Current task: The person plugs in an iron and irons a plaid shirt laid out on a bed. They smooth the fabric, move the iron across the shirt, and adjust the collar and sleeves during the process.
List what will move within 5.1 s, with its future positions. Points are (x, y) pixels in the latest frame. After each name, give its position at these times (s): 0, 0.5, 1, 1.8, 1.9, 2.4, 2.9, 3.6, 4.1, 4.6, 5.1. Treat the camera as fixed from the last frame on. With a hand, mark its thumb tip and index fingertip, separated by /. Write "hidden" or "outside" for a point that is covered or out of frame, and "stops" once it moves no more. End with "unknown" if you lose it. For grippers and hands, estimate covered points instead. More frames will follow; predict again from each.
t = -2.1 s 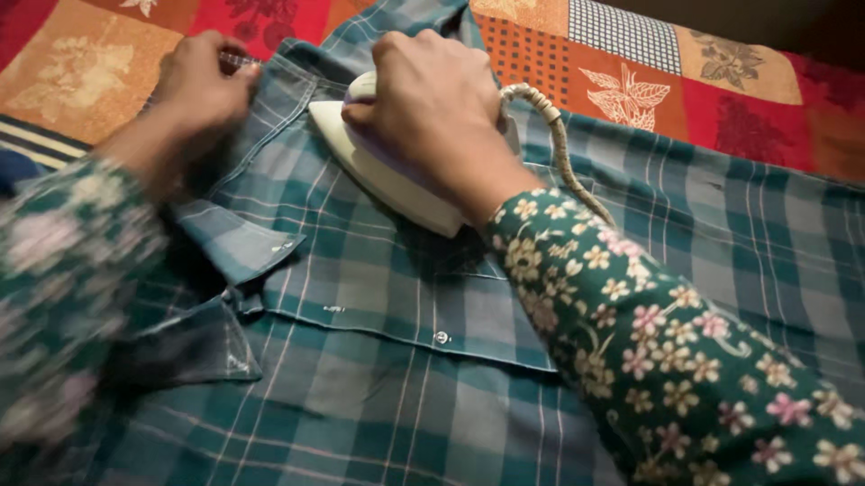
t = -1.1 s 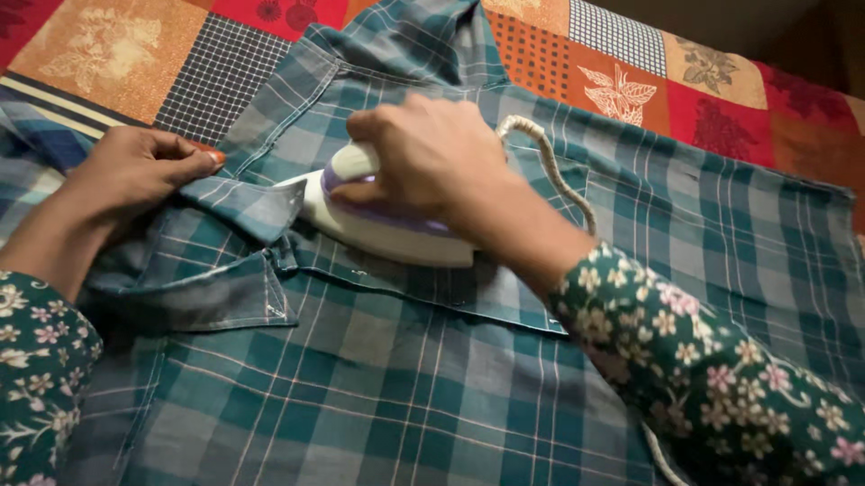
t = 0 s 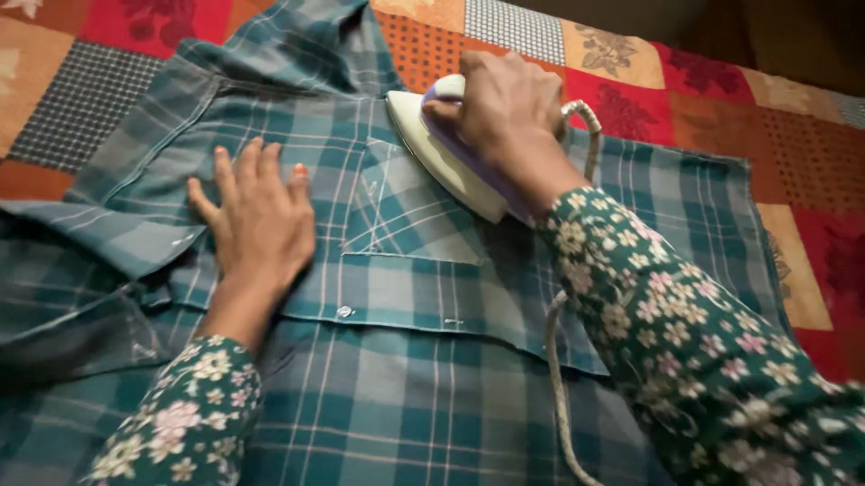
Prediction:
white and purple iron: (466, 151) (546, 217) (577, 203) (671, 229) (704, 246) (739, 201) (778, 252) (680, 323) (673, 305) (645, 246) (552, 266)
left hand: (301, 174)/(272, 146) (300, 180)/(279, 150) (302, 182)/(279, 153) (485, 232)/(455, 192) (485, 233)/(455, 193) (490, 237)/(459, 197) (481, 235)/(452, 196) (473, 231)/(446, 194) (476, 232)/(448, 194) (398, 305)/(363, 266) (356, 317)/(340, 278)
right hand: (421, 109)/(465, 92) (506, 180)/(548, 158) (540, 167)/(575, 143) (640, 191)/(673, 169) (668, 219)/(704, 198) (714, 162)/(761, 150) (747, 215)/(790, 204) (660, 332)/(692, 297) (667, 279)/(665, 269) (641, 192)/(652, 195) (535, 229)/(538, 216)

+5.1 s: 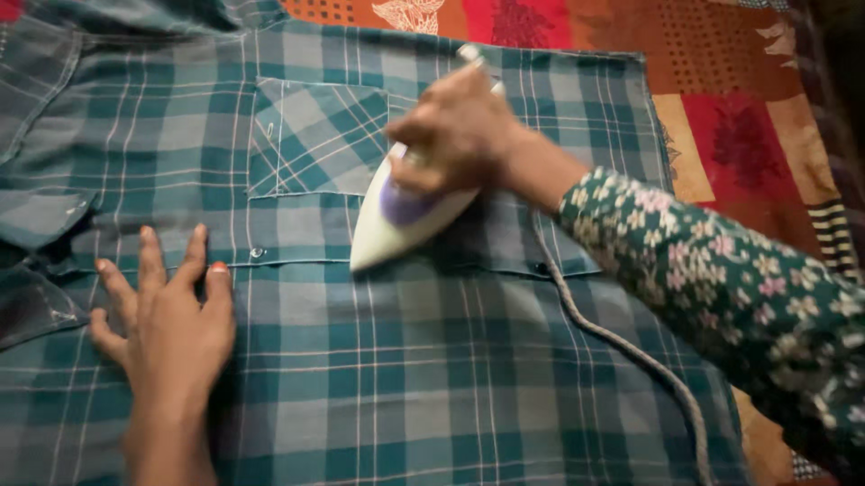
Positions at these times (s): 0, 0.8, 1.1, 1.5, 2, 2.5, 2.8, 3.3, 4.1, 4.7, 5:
white and purple iron: (416, 192) (405, 212) (435, 162) (611, 161) (703, 247) (714, 237) (733, 273) (719, 271) (808, 306) outside outside
teal and grey plaid shirt: (338, 267) (338, 267) (338, 267) (338, 267) (338, 267) (338, 267) (338, 267) (338, 267) (338, 267) (412, 245) (420, 243)
left hand: (221, 270)/(202, 232) (206, 267)/(189, 227) (206, 265)/(184, 225) (289, 245)/(250, 203) (446, 267)/(432, 217) (451, 268)/(437, 219) (451, 268)/(438, 220) (449, 272)/(434, 223) (414, 354)/(395, 301) (639, 306)/(640, 274) (621, 255)/(633, 235)
right hand: (389, 154)/(398, 140) (390, 189)/(406, 173) (432, 114)/(446, 115) (613, 102)/(619, 101) (714, 199)/(716, 202) (722, 188)/(720, 191) (735, 225)/(738, 234) (726, 221)/(725, 222) (837, 242)/(833, 268) outside outside

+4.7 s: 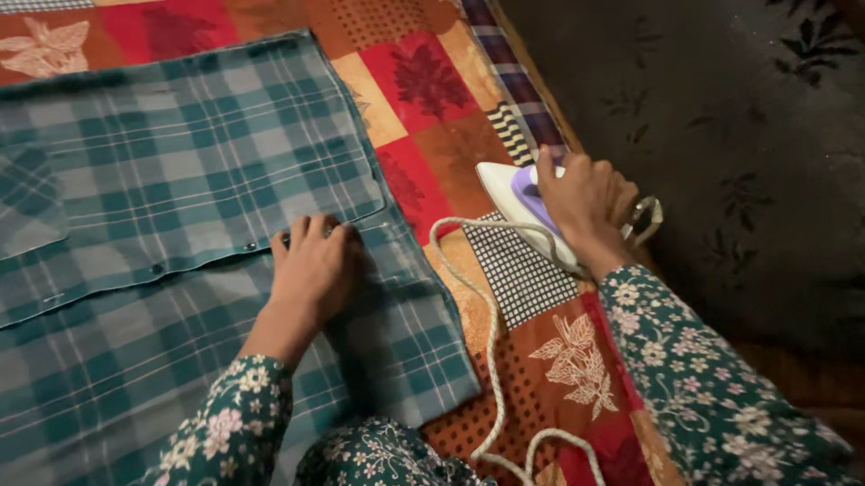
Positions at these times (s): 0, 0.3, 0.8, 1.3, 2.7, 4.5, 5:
white and purple iron: (547, 209) (552, 198) (543, 192) (534, 190) (501, 198) outside outside
teal and grey plaid shirt: (182, 263) (201, 256) (225, 252) (230, 255) (224, 256) outside outside
left hand: (354, 257)/(350, 230) (339, 217)/(346, 196) (356, 199)/(365, 179) (384, 233)/(380, 219) (368, 237)/(383, 218) outside outside
right hand: (543, 150)/(566, 175) (562, 145)/(575, 170) (560, 138)/(566, 164) (551, 136)/(558, 162) (491, 154)/(515, 164) outside/(21, 440) outside

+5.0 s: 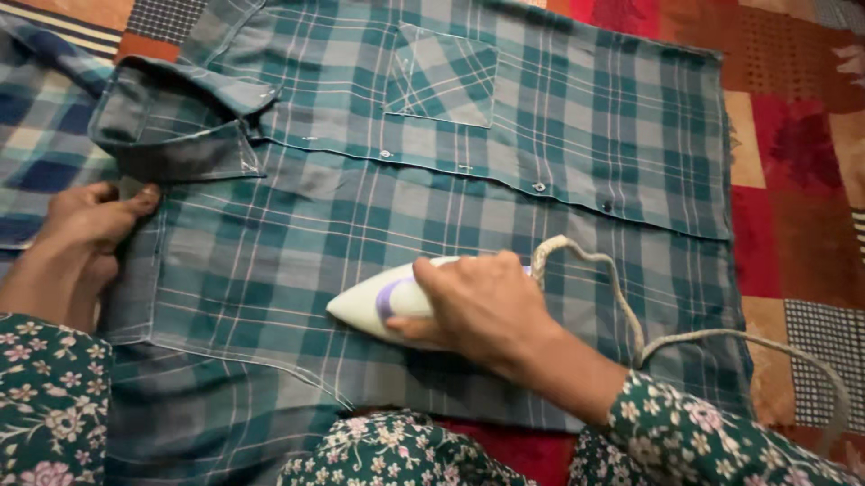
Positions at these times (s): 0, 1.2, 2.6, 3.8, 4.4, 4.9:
white and purple iron: (422, 305) (304, 231) (263, 257) (567, 293) (670, 321) (706, 364)
teal and grey plaid shirt: (426, 203) (404, 203) (395, 201) (419, 190) (418, 203) (418, 203)
left hand: (160, 193)/(151, 194) (147, 271)/(135, 294) (119, 281)/(120, 301) (130, 301)/(132, 315) (459, 299)/(416, 239) (484, 293)/(458, 247)
right hand: (389, 312)/(437, 278) (254, 228)/(310, 203) (213, 257)/(273, 228) (536, 277)/(592, 276) (651, 308)/(704, 305) (689, 343)/(735, 340)

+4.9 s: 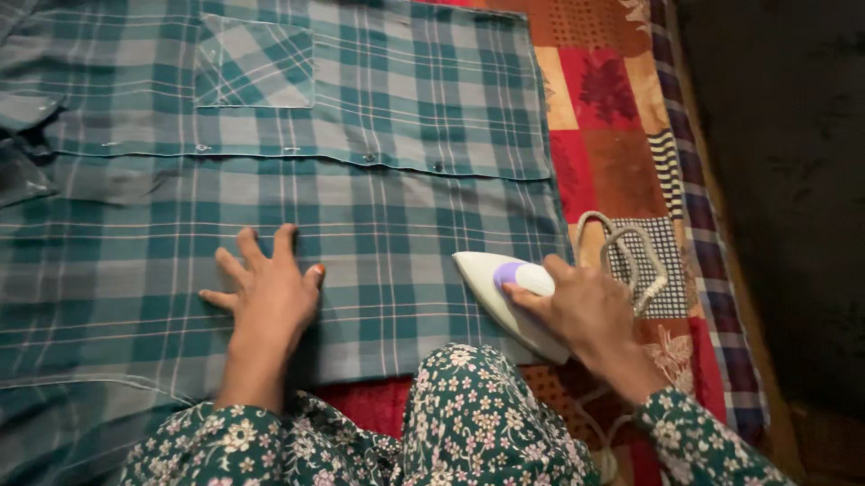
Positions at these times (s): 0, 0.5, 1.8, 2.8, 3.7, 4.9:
white and purple iron: (524, 300) (537, 244) (386, 231) (256, 255) (221, 199) (181, 182)
teal and grey plaid shirt: (264, 189) (264, 189) (264, 189) (264, 189) (279, 178) (273, 178)
left hand: (320, 268)/(290, 226) (330, 260)/(292, 217) (229, 247)/(184, 213) (89, 238)/(33, 223) (37, 134)/(15, 133) (5, 128)/(3, 139)
right hand: (504, 282)/(550, 273) (516, 215)/(563, 215) (349, 222)/(403, 210) (218, 261)/(271, 235) (174, 183)/(239, 174) (130, 165)/(194, 151)

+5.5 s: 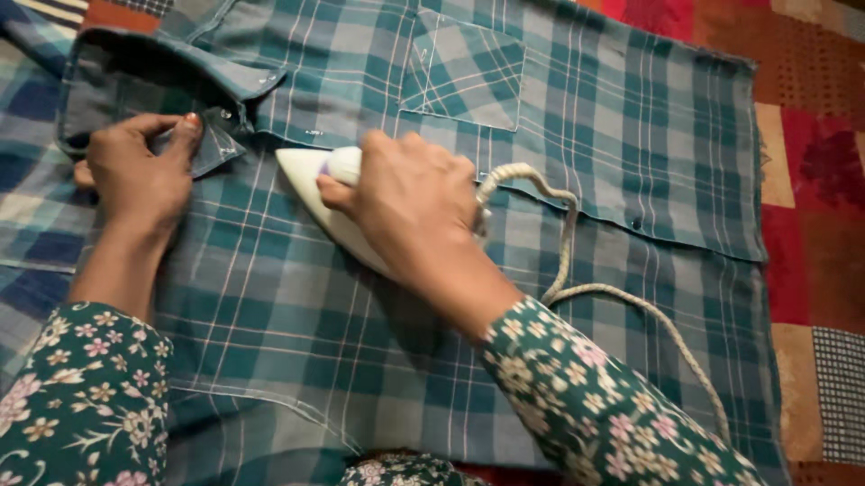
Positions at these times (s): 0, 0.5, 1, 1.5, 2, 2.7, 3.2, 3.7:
white and purple iron: (365, 205) (488, 259) (421, 195) (312, 143) (295, 166) (304, 142) (371, 221) (472, 282)
teal and grey plaid shirt: (439, 203) (439, 206) (448, 200) (432, 194) (417, 189) (419, 190) (415, 188) (429, 186)
left hand: (196, 122)/(187, 128) (225, 52)/(195, 90) (209, 76)/(182, 83) (207, 79)/(199, 77) (200, 77)/(192, 72) (200, 79)/(189, 72) (187, 84)/(155, 65) (302, 141)/(297, 111)
right hand: (316, 182)/(372, 165) (446, 240)/(507, 243) (402, 135)/(461, 163) (268, 51)/(300, 71) (240, 86)/(290, 99) (263, 67)/(309, 76) (341, 169)/(388, 174) (459, 232)/(508, 249)

